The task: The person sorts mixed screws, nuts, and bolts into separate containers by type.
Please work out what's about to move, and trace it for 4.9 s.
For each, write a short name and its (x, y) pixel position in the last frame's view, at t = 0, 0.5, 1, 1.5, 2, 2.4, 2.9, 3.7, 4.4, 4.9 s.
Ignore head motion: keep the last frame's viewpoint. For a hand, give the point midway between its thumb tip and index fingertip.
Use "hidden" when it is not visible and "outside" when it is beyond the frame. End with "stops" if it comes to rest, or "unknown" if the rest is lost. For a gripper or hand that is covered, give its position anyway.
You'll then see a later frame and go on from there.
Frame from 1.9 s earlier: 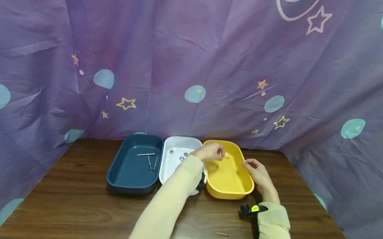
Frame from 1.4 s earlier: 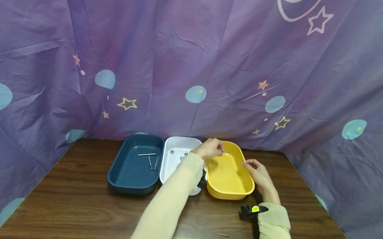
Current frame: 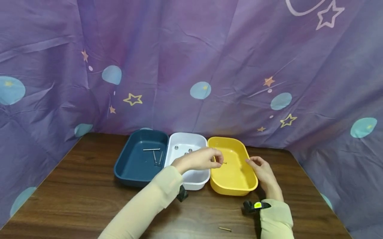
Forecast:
brass screw: hidden hidden (205, 236) (205, 236) (205, 236) (205, 236) (205, 236) hidden hidden (217, 221)
left hand: (225, 164) (219, 184) (216, 203) (215, 220) (210, 231) (210, 233) (208, 233) (209, 232) (209, 229) (217, 218)

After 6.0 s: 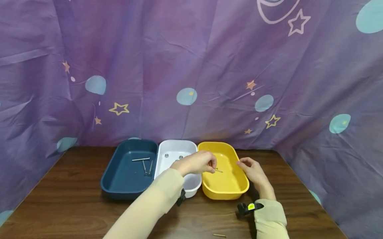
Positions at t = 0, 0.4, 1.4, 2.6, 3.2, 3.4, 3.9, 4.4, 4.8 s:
brass screw: (218, 171) (222, 160) (213, 167) stops
left hand: (219, 170) (223, 159) (225, 156) (227, 167) (231, 176) (232, 179) (230, 188) (229, 195) (230, 202)

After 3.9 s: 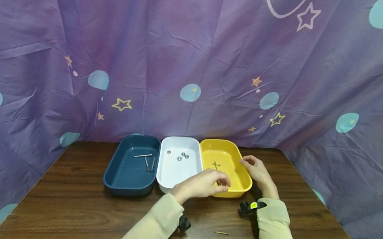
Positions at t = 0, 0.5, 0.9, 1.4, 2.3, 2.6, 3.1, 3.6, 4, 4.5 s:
brass screw: (222, 233) (222, 233) (222, 233) (222, 233) (222, 233) (223, 235) (222, 237) (222, 237) (223, 234) (225, 226)
left hand: (233, 186) (232, 193) (233, 200) (236, 218) (225, 231) (223, 231) (221, 230) (222, 231) (223, 231) (225, 224)

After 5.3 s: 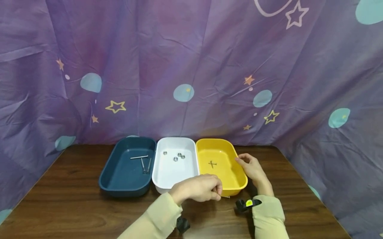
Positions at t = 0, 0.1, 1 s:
brass screw: (224, 197) (225, 190) (219, 155)
left hand: (224, 195) (224, 189) (218, 155)

